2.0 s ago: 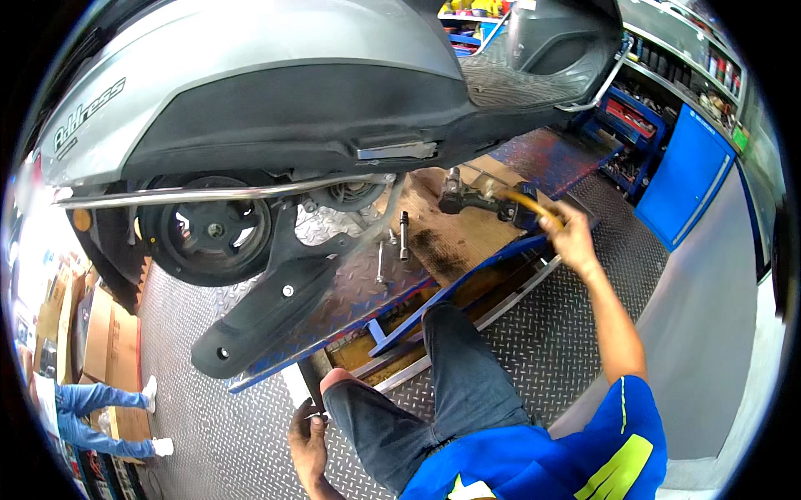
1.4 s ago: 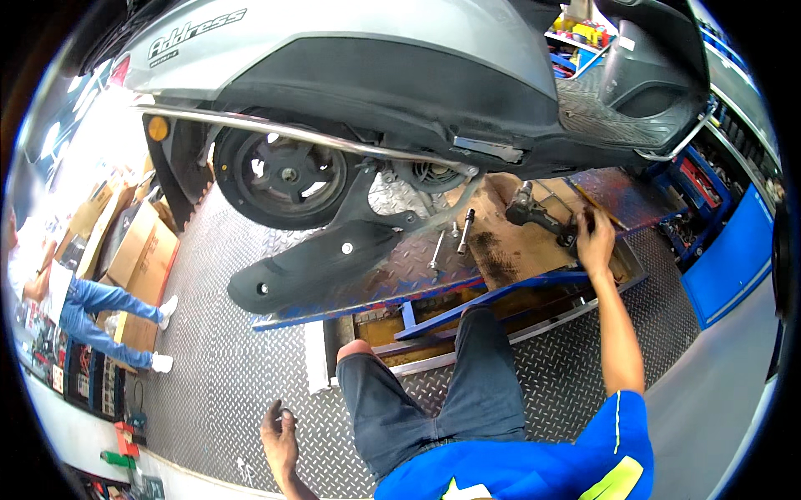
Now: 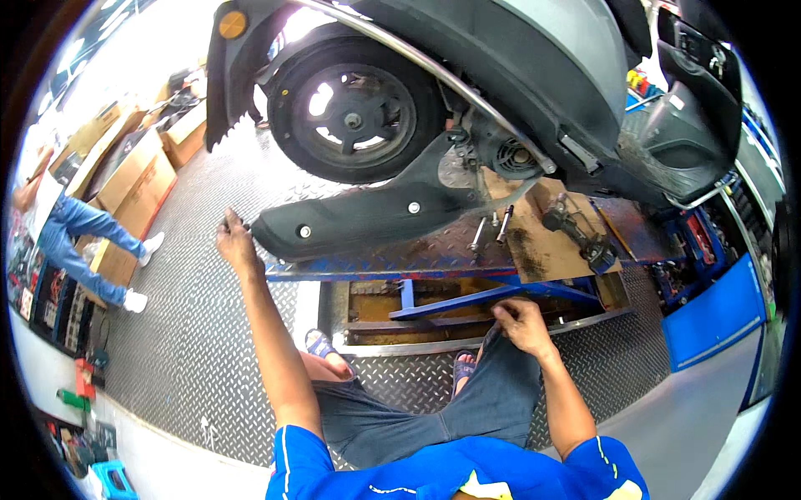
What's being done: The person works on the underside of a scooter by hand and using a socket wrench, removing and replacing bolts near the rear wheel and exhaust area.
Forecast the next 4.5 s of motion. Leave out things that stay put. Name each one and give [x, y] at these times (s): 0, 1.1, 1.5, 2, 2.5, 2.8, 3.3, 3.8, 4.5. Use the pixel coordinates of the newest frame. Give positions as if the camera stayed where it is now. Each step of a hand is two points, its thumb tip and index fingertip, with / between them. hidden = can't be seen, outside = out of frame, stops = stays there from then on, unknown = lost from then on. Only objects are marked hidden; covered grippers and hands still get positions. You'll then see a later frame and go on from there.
black exhaust muffler with pipe: [376, 219] [376, 220] [380, 222] [373, 202] [369, 179] [365, 167] [366, 174] [371, 170] [360, 177]
left hand: [227, 211]/[239, 216] [231, 217]/[254, 226] [242, 214]/[260, 219] [226, 184]/[243, 193] [209, 137]/[219, 158] [200, 120]/[207, 149] [181, 147]/[196, 156] [188, 133]/[207, 140] [182, 138]/[198, 146]
right hand: [496, 310]/[496, 311] [448, 232]/[440, 244] [460, 227]/[446, 234] [454, 216]/[431, 221] [478, 178]/[451, 179] [474, 178]/[469, 181] [490, 183]/[492, 184] [480, 187]/[484, 185] [477, 193]/[482, 185]

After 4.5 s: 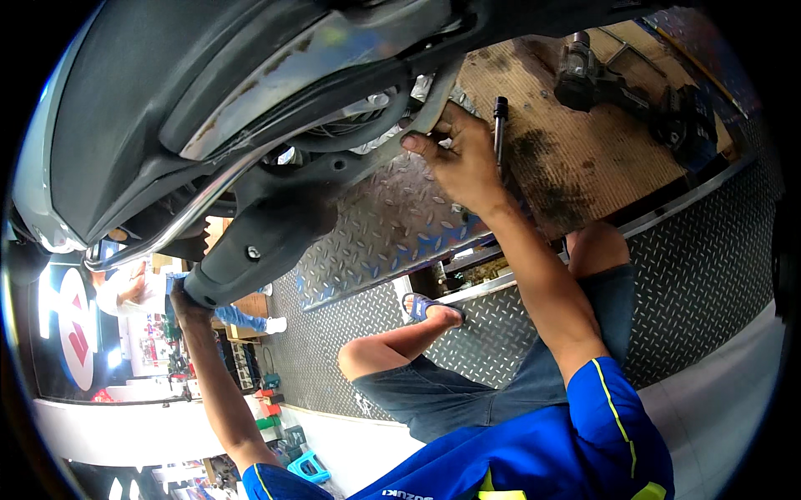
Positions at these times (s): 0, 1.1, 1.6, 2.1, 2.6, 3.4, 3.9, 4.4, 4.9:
black exhaust muffler with pipe: [265, 241] [264, 235] [265, 235] [277, 230] [278, 231] [267, 234] [269, 243] [297, 232] [262, 229]
left hand: [181, 276]/[195, 264] [177, 276]/[192, 265] [177, 273]/[187, 266] [199, 269]/[210, 261] [198, 273]/[208, 267] [185, 273]/[198, 260] [186, 275]/[196, 267] [198, 281]/[211, 273] [169, 285]/[185, 275]
right hand: [405, 142]/[411, 120] [404, 133]/[410, 117] [405, 130]/[409, 112] [416, 127]/[420, 106] [415, 127]/[419, 112] [404, 128]/[411, 106] [408, 132]/[415, 111] [421, 124]/[429, 107] [404, 127]/[416, 110]

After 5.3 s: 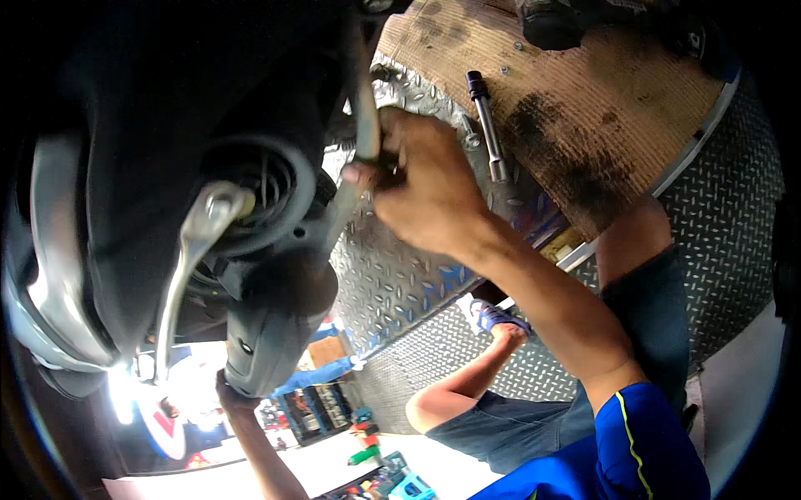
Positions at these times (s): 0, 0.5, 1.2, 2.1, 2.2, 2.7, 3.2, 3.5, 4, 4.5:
black exhaust muffler with pipe: [275, 319] [276, 315] [285, 314] [287, 308] [289, 306] [286, 304] [288, 298] [288, 296] [286, 302] [288, 303]
left hand: [222, 368]/[240, 355] [221, 361]/[233, 346] [226, 360]/[239, 345] [226, 356]/[240, 345] [227, 353]/[242, 342] [223, 347]/[238, 334] [224, 333]/[240, 319] [219, 335]/[235, 320] [222, 342]/[237, 327] [225, 343]/[239, 329]
right hand: [354, 172]/[367, 159] [356, 184]/[364, 160] [365, 177]/[370, 146] [368, 164]/[374, 139] [370, 166]/[375, 139] [361, 164]/[365, 131] [367, 164]/[370, 136] [368, 170]/[377, 142] [363, 170]/[372, 138] [366, 176]/[376, 141]

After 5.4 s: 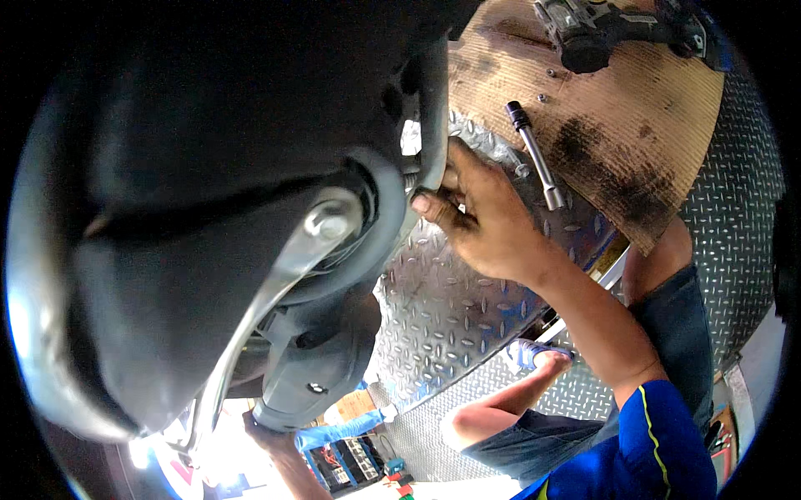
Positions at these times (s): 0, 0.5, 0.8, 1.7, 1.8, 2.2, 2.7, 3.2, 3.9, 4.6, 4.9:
black exhaust muffler with pipe: [319, 360] [331, 368] [324, 361] [330, 378] [330, 365] [333, 366] [322, 363] [315, 360] [304, 363] [302, 350] [305, 345]
long silver bolt: hidden hidden hidden hidden hidden [508, 263] [508, 263] [508, 263] [505, 227] [405, 278] [413, 318]
left hand: [245, 409]/[259, 396] [245, 407]/[254, 397] [240, 400]/[250, 386] [298, 436]/[297, 422] [342, 413]/[352, 398] [368, 353]/[383, 348] [361, 356]/[380, 367] [341, 365]/[373, 372] [345, 360]/[374, 367] [350, 348]/[373, 349] [359, 344]/[375, 345]
right hand: [414, 202]/[421, 169] [424, 214]/[425, 170] [433, 198]/[422, 168] [439, 205]/[433, 198] [454, 195]/[444, 187] [449, 188]/[449, 177] [438, 189]/[436, 176] [429, 195]/[434, 176] [542, 264]/[527, 241] [476, 283]/[471, 270] [463, 328]/[478, 302]

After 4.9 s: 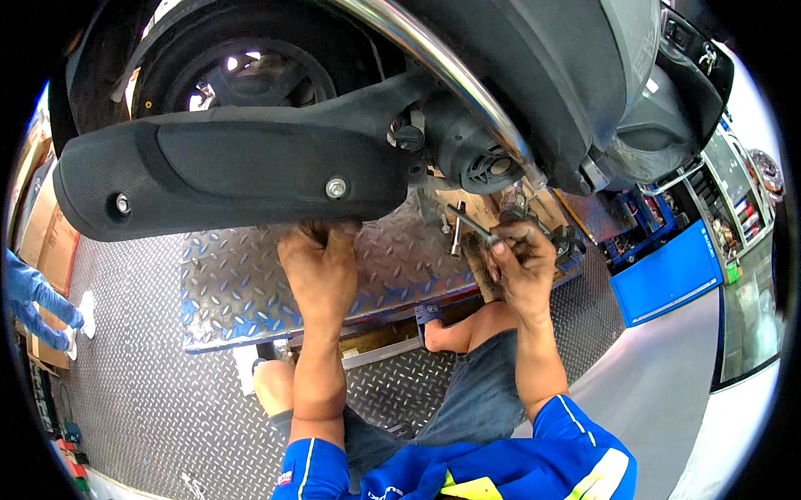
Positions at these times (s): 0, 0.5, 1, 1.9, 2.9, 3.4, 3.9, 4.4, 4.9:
long silver bolt: [473, 224] [478, 145] [458, 119] [455, 93] hidden hidden hidden hidden hidden
short silver bolt: [444, 221] [444, 221] hidden hidden [442, 223] [420, 187] [418, 182] [425, 174] [420, 171]
right hand: [497, 241]/[498, 239] [495, 196]/[502, 182] [469, 153]/[468, 145] [436, 158]/[456, 136] [446, 227]/[446, 220] [427, 201]/[429, 191] [419, 194]/[421, 181] [415, 176]/[426, 188] [407, 173]/[422, 181]

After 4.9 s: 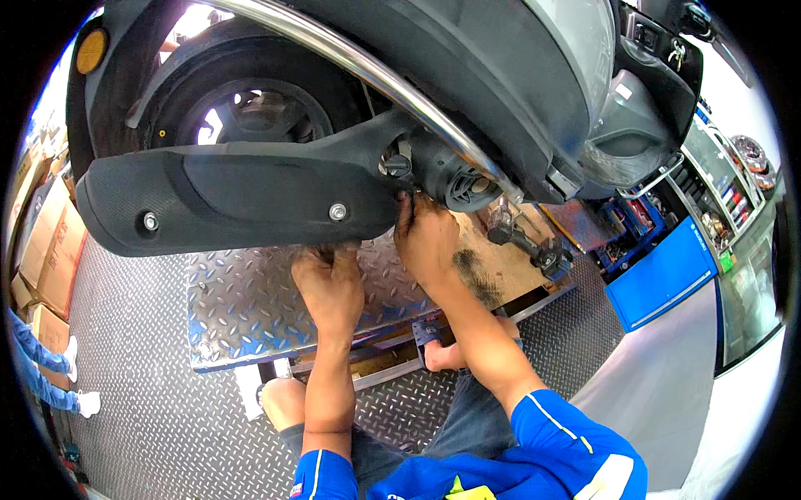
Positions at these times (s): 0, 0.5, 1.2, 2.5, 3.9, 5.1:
black exhaust muffler with pipe: [260, 197] [260, 200] [244, 198] stops
left hand: [351, 231]/[344, 252] [353, 238]/[346, 255] [296, 286]/[278, 292] [245, 263]/[237, 270] [258, 262]/[249, 261] [260, 262]/[254, 265]
right hand: [399, 198]/[413, 205] [417, 282]/[418, 263] [351, 275]/[353, 273] [273, 228]/[273, 224] [273, 204]/[279, 199] [275, 184]/[290, 165]

